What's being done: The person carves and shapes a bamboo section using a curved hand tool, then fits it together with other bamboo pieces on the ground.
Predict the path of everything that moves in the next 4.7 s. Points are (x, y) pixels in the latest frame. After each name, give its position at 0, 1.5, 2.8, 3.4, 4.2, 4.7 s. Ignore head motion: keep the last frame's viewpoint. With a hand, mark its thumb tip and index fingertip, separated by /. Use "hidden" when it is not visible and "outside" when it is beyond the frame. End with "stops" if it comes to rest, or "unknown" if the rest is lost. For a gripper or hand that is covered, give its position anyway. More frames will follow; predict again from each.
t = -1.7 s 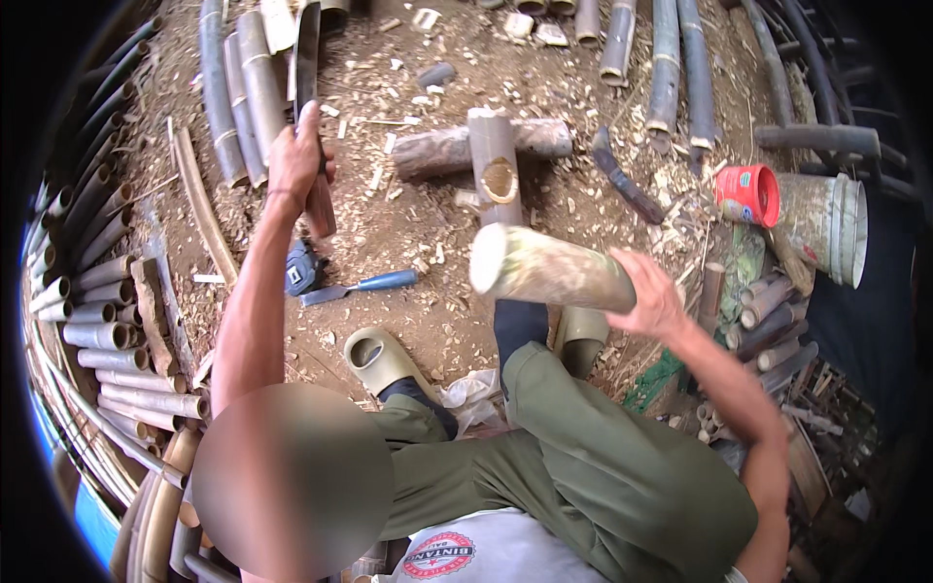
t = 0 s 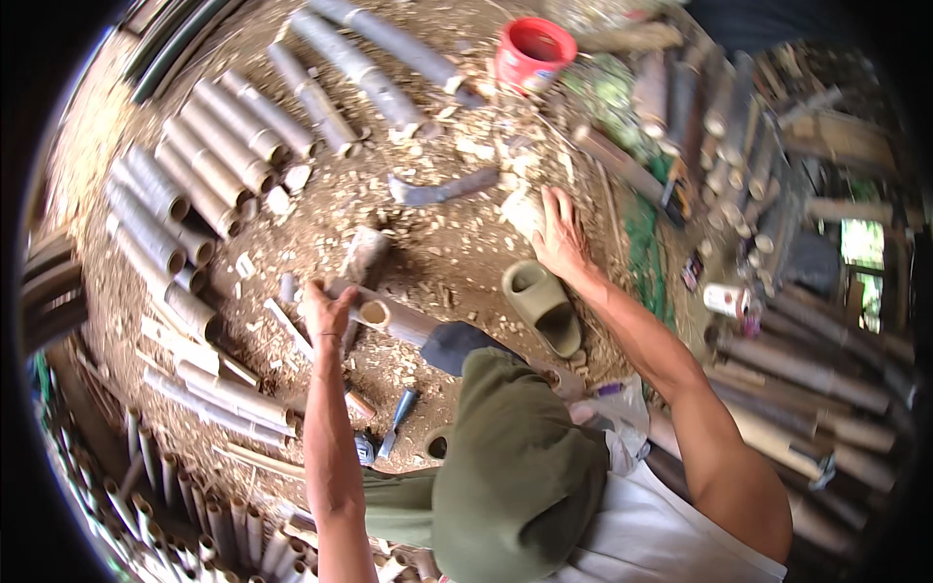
thick greenish wooden club: (534, 226) (521, 242) stops
curved carving knife with dark handle: (443, 189) (434, 339) (393, 372) (382, 361) (414, 364) (445, 345)
left hand: (350, 289)/(316, 284) (408, 330)/(430, 352) (398, 401)/(386, 396) (345, 382)/(341, 378) (400, 404)/(391, 392) (458, 382)/(439, 372)
right hand: (533, 232)/(544, 189) (428, 352)/(417, 330) (366, 359)/(379, 383) (379, 331)/(369, 352) (396, 346)/(398, 360) (410, 339)/(418, 344)

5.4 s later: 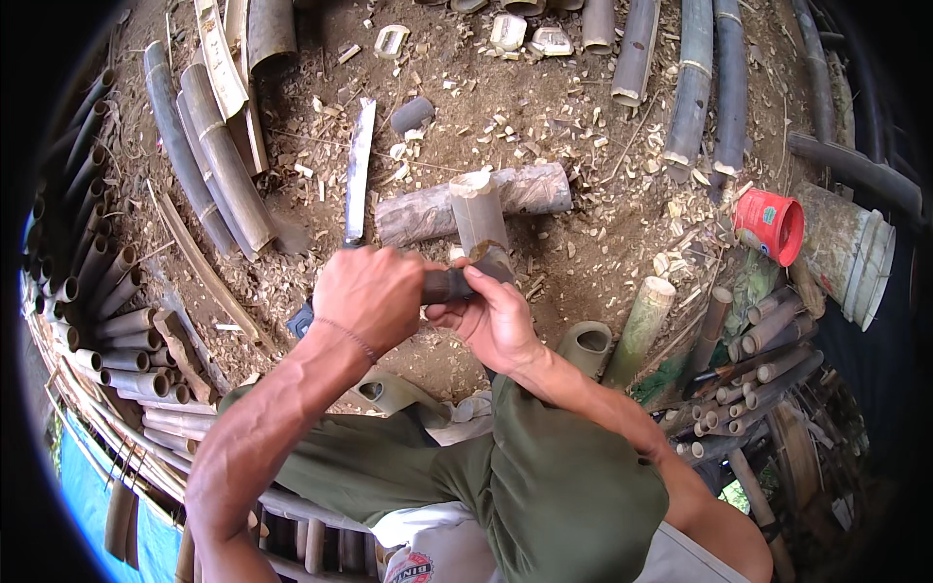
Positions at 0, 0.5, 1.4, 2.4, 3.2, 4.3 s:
curved carving knife with dark handle: (449, 286) (438, 311) (466, 331) (445, 247) (537, 285) (534, 237)
left hand: (415, 291)/(405, 286) (430, 348)/(404, 337) (442, 362)/(439, 345) (442, 251)/(426, 256) (534, 270)/(531, 299) (473, 260)/(502, 240)
right hand: (474, 267)/(451, 269) (432, 294)/(425, 311) (469, 313)/(463, 317) (495, 252)/(467, 247) (543, 308)/(540, 279) (512, 280)/(514, 268)

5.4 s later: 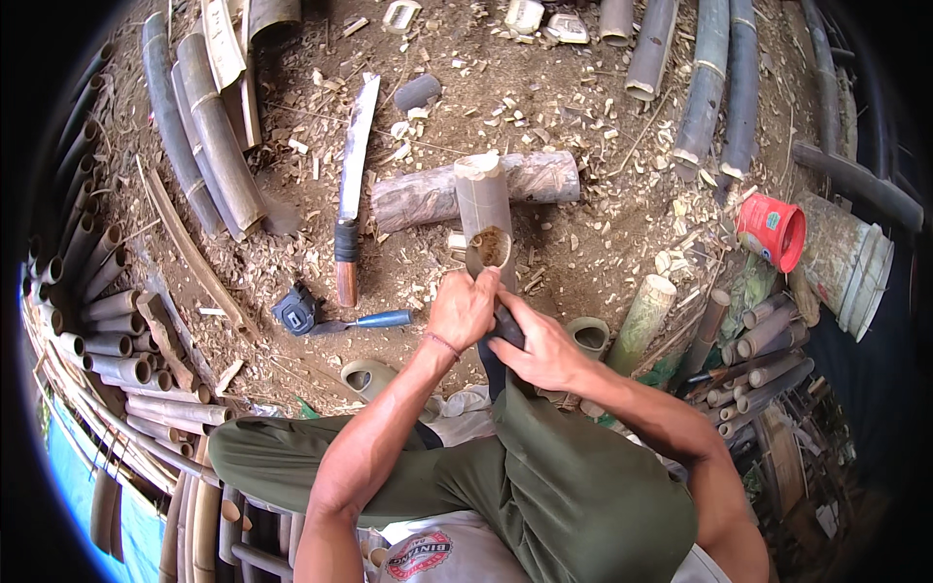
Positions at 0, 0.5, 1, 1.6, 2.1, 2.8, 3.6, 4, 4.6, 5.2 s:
curved carving knife with dark handle: (497, 310) (536, 314) (541, 309) (484, 304) (542, 256) (521, 323) (457, 260) (455, 267) (502, 318) (452, 320)
left hand: (498, 268)/(501, 305) (519, 285)/(539, 285) (527, 275)/(552, 273) (486, 277)/(475, 299) (505, 249)/(534, 262) (492, 388)/(482, 323) (409, 276)/(400, 258) (427, 269)/(420, 266) (508, 367)/(490, 345) (395, 353)/(410, 319)
right hand: (500, 340)/(504, 292) (552, 338)/(533, 300) (566, 322)/(553, 294) (481, 335)/(489, 291) (544, 277)/(540, 259) (515, 309)/(503, 314) (503, 247)/(475, 246) (499, 264)/(464, 264) (497, 295)/(494, 301) (468, 306)/(449, 307)

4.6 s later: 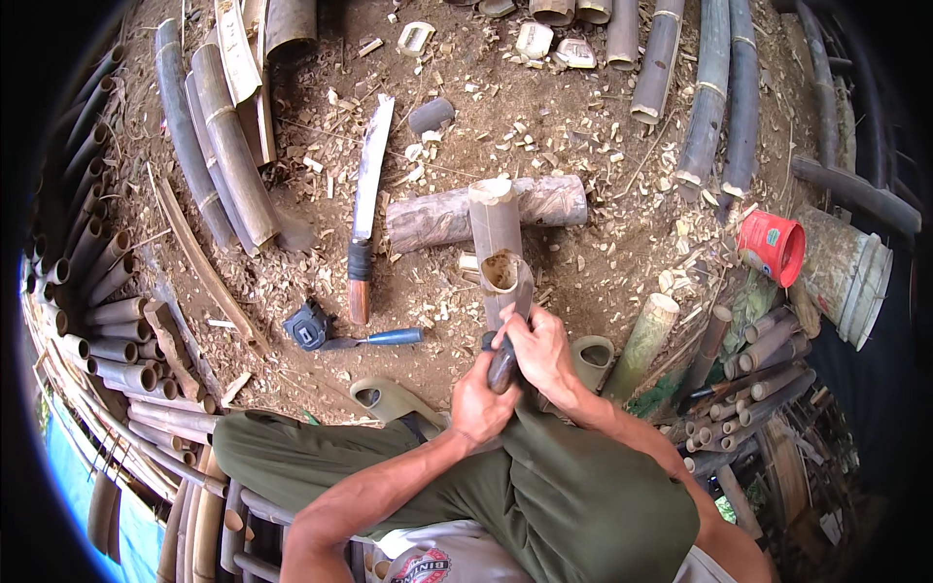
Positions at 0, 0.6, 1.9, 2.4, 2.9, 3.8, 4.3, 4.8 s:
curved carving knife with dark handle: (510, 337) (464, 338) (471, 332) (483, 236) (461, 336) (570, 321) (531, 325) (529, 316)
left hand: (517, 383)/(498, 362) (407, 370)/(422, 336) (466, 373)/(453, 356) (493, 246)/(474, 250) (432, 367)/(430, 345) (563, 339)/(574, 324) (529, 311)/(536, 351) (533, 303)/(525, 329)
right hand: (506, 314)/(503, 320) (479, 325)/(461, 325) (466, 320)/(463, 330) (530, 265)/(510, 258) (476, 322)/(462, 325) (583, 341)/(573, 295) (541, 350)/(527, 320) (537, 339)/(535, 301)

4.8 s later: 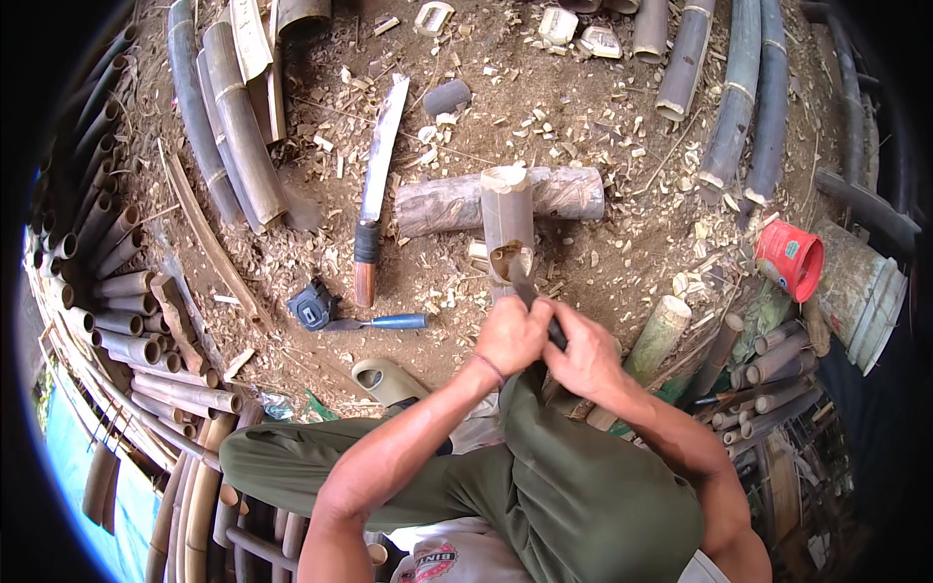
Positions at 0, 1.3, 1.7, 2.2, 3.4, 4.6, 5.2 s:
curved carving knife with dark handle: (539, 310) (471, 324) (510, 339) (470, 331) (538, 327) (518, 322) (583, 321)
left hand: (545, 297)/(534, 324) (404, 355)/(412, 323) (503, 385)/(497, 358) (406, 352)/(417, 330) (547, 381)/(526, 349) (516, 298)/(503, 328) (558, 290)/(586, 283)
right hand: (545, 336)/(547, 295) (494, 315)/(464, 313) (510, 310)/(506, 318) (491, 317)/(467, 312) (535, 311)/(531, 313) (513, 343)/(516, 307) (598, 329)/(591, 298)

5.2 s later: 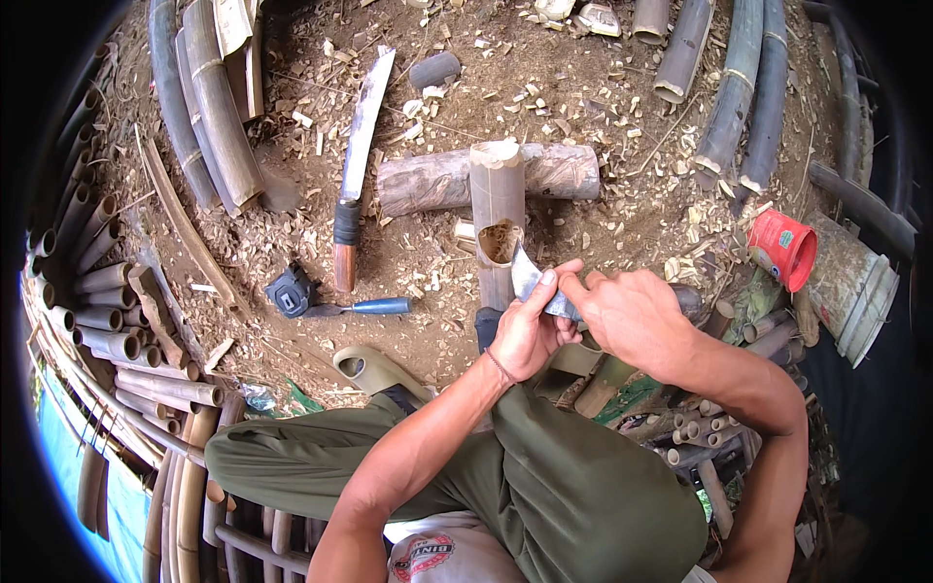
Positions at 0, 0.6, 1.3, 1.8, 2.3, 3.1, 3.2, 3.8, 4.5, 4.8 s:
curved carving knife with dark handle: (574, 305) (524, 310) (514, 298) (559, 252) (563, 281) (465, 320) (478, 323) (541, 337) (609, 259) (580, 253)
left hand: (548, 271)/(577, 265) (522, 283)/(536, 294) (520, 273)/(514, 286) (513, 234)/(544, 225) (542, 328)/(542, 297) (420, 366)/(427, 322) (444, 369)/(445, 328) (519, 372)/(511, 328) (502, 274)/(462, 233) (531, 270)/(496, 231)
right hand: (590, 313)/(583, 280) (538, 341)/(532, 305) (524, 329)/(526, 280) (556, 276)/(560, 268) (545, 281)/(567, 275) (477, 304)/(462, 307) (482, 303)/(471, 308) (534, 352)/(546, 339) (578, 267)/(588, 243) (542, 267)/(562, 238)

